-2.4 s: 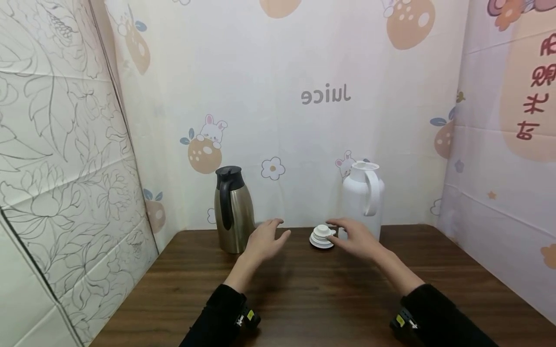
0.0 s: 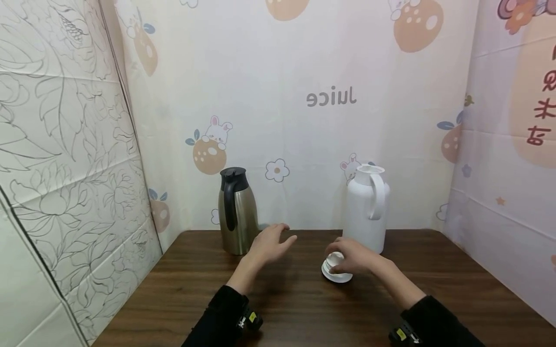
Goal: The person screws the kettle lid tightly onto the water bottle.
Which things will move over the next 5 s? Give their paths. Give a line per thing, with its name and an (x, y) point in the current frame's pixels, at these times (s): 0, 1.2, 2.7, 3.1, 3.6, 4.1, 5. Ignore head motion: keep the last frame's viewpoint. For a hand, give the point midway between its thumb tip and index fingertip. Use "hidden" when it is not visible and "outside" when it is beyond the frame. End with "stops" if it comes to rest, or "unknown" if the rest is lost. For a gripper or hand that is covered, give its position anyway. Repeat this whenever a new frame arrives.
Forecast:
white thermos lid: (336, 268) (335, 269) (329, 263) (330, 258) (327, 249) (330, 239) (334, 230)
right hand: (337, 266) (350, 265) (335, 266) (334, 258) (332, 245) (337, 233) (345, 215)

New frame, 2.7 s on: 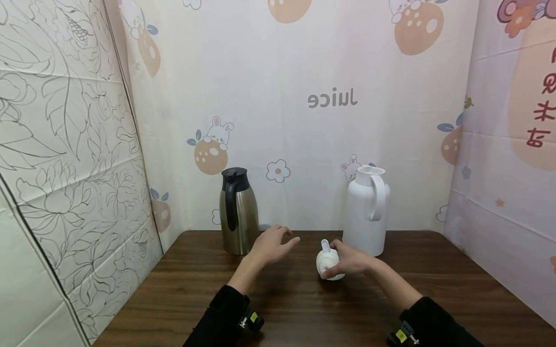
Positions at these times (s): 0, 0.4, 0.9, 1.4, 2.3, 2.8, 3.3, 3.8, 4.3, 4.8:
white thermos lid: (329, 263) (330, 258) (328, 249) (331, 239) (335, 231) (336, 230) (346, 229) (351, 229) (358, 221) (390, 207)
right hand: (335, 266) (334, 258) (332, 245) (338, 234) (346, 216) (346, 217) (353, 217) (357, 215) (364, 205) (397, 190)

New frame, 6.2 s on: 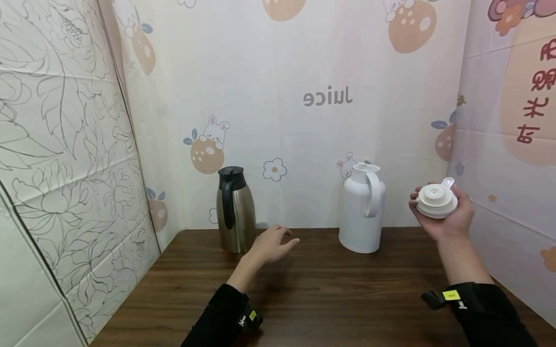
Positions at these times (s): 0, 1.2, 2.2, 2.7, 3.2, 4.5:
white thermos lid: (437, 200) (450, 209) stops
left hand: (303, 239) (312, 234) (362, 201) (380, 194) (384, 193) (358, 195)
right hand: (452, 185) (466, 194) stops

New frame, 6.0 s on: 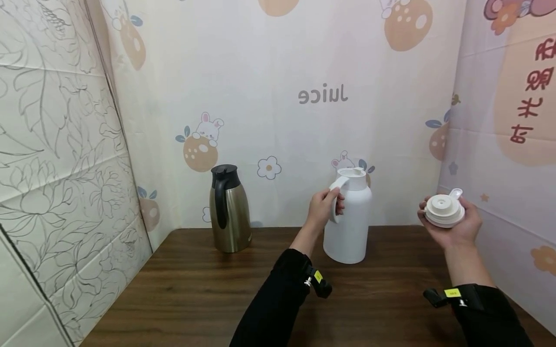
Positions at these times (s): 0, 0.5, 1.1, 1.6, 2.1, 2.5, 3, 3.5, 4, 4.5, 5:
white thermos lid: (444, 210) (441, 210) (439, 210) (437, 210) (435, 211) (435, 212) (436, 211) (436, 212) (431, 212) (417, 212) (395, 198)
white thermos jug: (347, 217) (348, 217) (345, 218) (338, 223) (330, 229) (322, 233) (316, 240) (308, 245) (304, 249) stops
left hand: (351, 194) (354, 189) (345, 192) (332, 196) (319, 201) (307, 204) (298, 210) (287, 214) (279, 215) stops
right hand: (459, 195) (457, 194) (454, 194) (453, 195) (451, 195) (449, 196) (451, 196) (450, 196) (446, 196) (431, 197) (405, 180)

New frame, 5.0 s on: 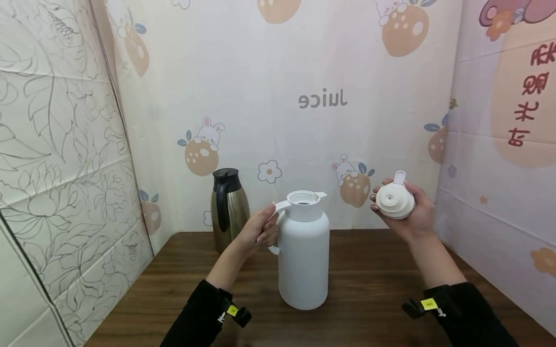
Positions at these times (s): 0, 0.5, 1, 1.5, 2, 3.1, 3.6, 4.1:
white thermos lid: (395, 200) (373, 188) (345, 181) (323, 181) (309, 183) (298, 189) stops
right hand: (406, 182) (380, 170) (346, 167) (322, 165) (305, 174) (290, 190) stops

